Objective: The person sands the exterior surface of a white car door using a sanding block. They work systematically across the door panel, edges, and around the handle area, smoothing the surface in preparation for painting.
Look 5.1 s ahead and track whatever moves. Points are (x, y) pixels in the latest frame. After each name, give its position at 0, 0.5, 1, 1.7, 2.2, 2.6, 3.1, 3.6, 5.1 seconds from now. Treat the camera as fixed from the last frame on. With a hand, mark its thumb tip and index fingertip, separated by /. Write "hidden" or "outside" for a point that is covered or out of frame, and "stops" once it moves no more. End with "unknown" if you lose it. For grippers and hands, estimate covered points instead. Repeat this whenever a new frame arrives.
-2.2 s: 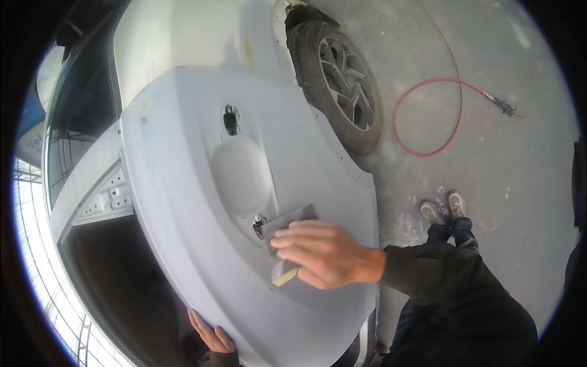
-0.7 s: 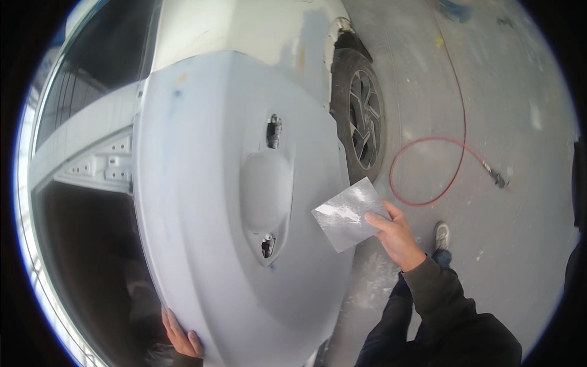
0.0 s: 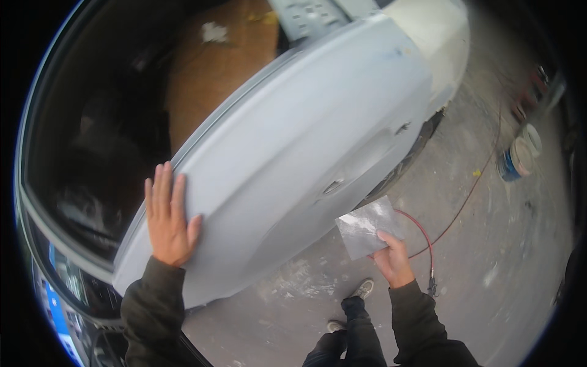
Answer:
gray and yellow sanding sponge: (370, 228) (327, 155) (255, 225) (201, 254) (140, 287) (215, 247) (142, 292) (106, 270) (175, 302)
left hand: (196, 211)/(180, 173) (155, 272)/(132, 254) (159, 293)/(134, 297) (176, 298)/(173, 296) (175, 294)/(175, 291) (183, 286)/(181, 285) (193, 287)/(189, 285) stops
right hand: (379, 232)/(376, 217) (316, 173)/(329, 134) (265, 241)/(242, 228) (214, 262)/(186, 250) (157, 293)/(134, 291) (220, 245)/(200, 243) (148, 290)/(137, 293) (106, 273)/(103, 269) (169, 307)/(163, 302)

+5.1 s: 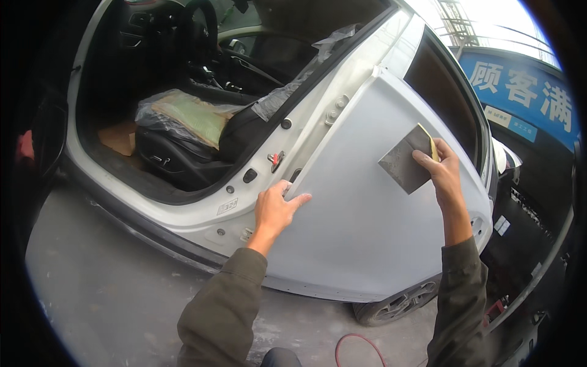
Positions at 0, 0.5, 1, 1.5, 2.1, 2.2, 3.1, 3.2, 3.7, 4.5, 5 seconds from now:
gray and yellow sanding sponge: (409, 159) (436, 129) (402, 100) (399, 95) (356, 143) (346, 153) (395, 105) (392, 97) (385, 101) (335, 156) (304, 215)
left hand: (309, 195)/(289, 190) (310, 213)/(294, 208) (313, 219)/(298, 212) (311, 218)/(297, 210) (310, 219)/(296, 212) (310, 218)/(297, 211) (311, 218)/(298, 212) (308, 218)/(294, 211) (305, 219)/(293, 213) (280, 243)/(272, 236) (284, 246)/(281, 239)
right hand: (415, 150)/(421, 144) (443, 117)/(443, 111) (388, 81)/(402, 82) (390, 78)/(402, 80) (359, 123)/(368, 129) (350, 135)/(358, 139) (384, 81)/(398, 85) (382, 79)/(395, 79) (385, 85)/(395, 86) (340, 135)/(351, 144) (308, 198)/(315, 203)

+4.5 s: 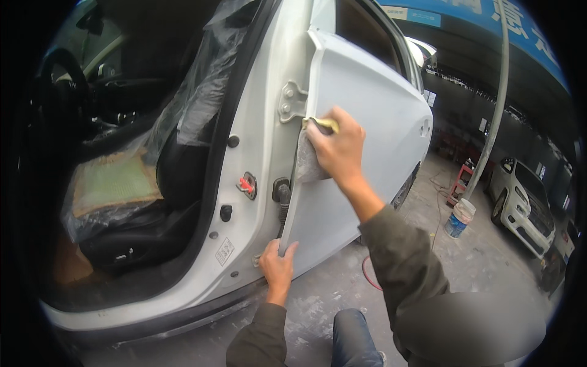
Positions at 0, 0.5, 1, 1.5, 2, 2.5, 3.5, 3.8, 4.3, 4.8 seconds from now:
gray and yellow sanding sponge: (316, 150) (315, 217) (318, 213) (314, 239) (329, 234) (339, 146) (305, 217) (337, 170) (318, 206) (309, 233)
left hand: (296, 245)/(283, 243) (301, 245)/(292, 240) (307, 244)/(296, 240) (306, 245)/(295, 239) (301, 242)/(289, 237) (295, 251)/(283, 245) (286, 255)/(276, 249) (287, 264)/(278, 259) (285, 275)/(275, 269) (284, 275)/(277, 268)
right hand: (310, 124)/(325, 129) (307, 200)/(317, 200) (313, 195)/(328, 197) (305, 230)/(315, 228) (317, 226)/(325, 219) (324, 169)/(313, 168) (307, 234)/(291, 238) (324, 184)/(308, 177) (317, 222)/(295, 222) (304, 250)/(289, 247)

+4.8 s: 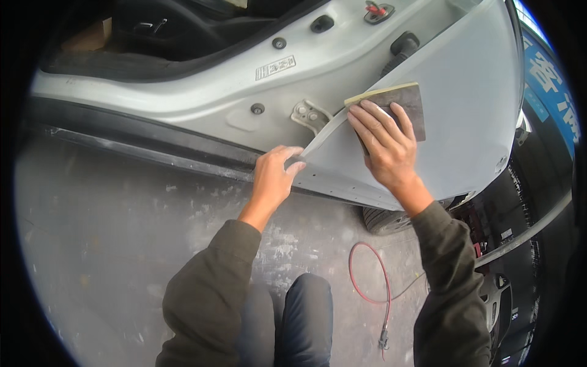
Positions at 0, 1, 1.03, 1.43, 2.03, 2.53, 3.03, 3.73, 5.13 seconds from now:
gray and yellow sanding sponge: (387, 117) (344, 146) (345, 143) (324, 178) (347, 253) (364, 254) (352, 217) (347, 148) (303, 188)
left hand: (300, 164)/(297, 150) (283, 169)/(302, 148) (282, 169)/(302, 149) (284, 166)/(303, 148) (318, 108)/(303, 112) (308, 91)/(297, 97) (316, 138)/(325, 123) (300, 152)/(319, 147) (376, 112)/(358, 114)
right hand: (361, 138)/(350, 117) (324, 170)/(321, 155) (323, 173)/(318, 159) (304, 215)/(304, 202) (354, 246)/(350, 236) (370, 253)/(366, 239) (348, 209)/(351, 202) (344, 139)/(351, 143) (295, 180)/(304, 182)

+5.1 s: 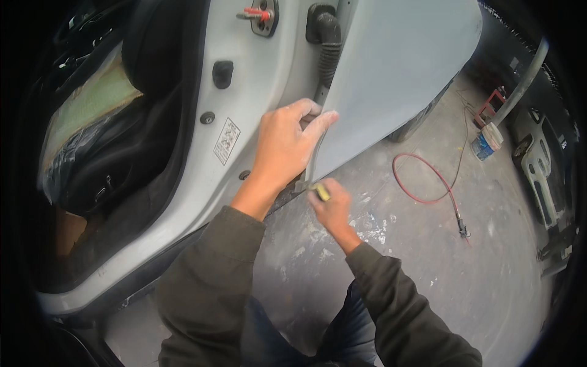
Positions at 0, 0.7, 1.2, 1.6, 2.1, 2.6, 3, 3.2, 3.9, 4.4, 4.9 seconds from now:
left hand: (333, 116)/(319, 122) (330, 115)/(317, 116) (325, 120)/(311, 124) (329, 125)/(318, 128) (334, 129)/(321, 133) (327, 124)/(314, 128) (326, 124)/(313, 129) (326, 124)/(314, 130) (326, 126)/(312, 133) (326, 121)/(312, 128) (320, 124)/(309, 134)
right hand: (309, 189)/(316, 187) (305, 175)/(315, 181) (304, 178)/(315, 179) (305, 173)/(315, 183) (305, 183)/(314, 193) (307, 182)/(314, 187) (305, 181)/(311, 189) (308, 181)/(314, 189) (306, 182)/(312, 189) (311, 173)/(319, 180) (309, 173)/(317, 180)

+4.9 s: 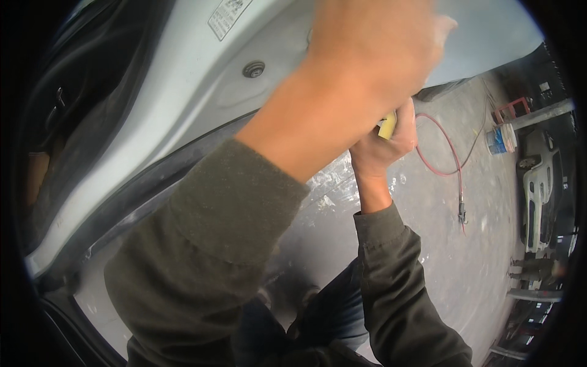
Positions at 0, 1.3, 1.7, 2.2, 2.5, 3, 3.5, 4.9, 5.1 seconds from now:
gray and yellow sanding sponge: (387, 125) (360, 191) (346, 165) (432, 106) (376, 60) (412, 52) (434, 65) hidden hidden
left hand: (434, 17)/(408, 23) (296, 94)/(294, 89) (283, 90)/(279, 84) unknown
right hand: (360, 92)/(373, 104) (369, 171)/(359, 170) (376, 164)/(352, 165) (426, 104)/(440, 103) (332, 56)/(391, 57) (382, 31)/(424, 53) (412, 42)/(445, 66) (466, 86)/(464, 86) (464, 78)/(460, 76)

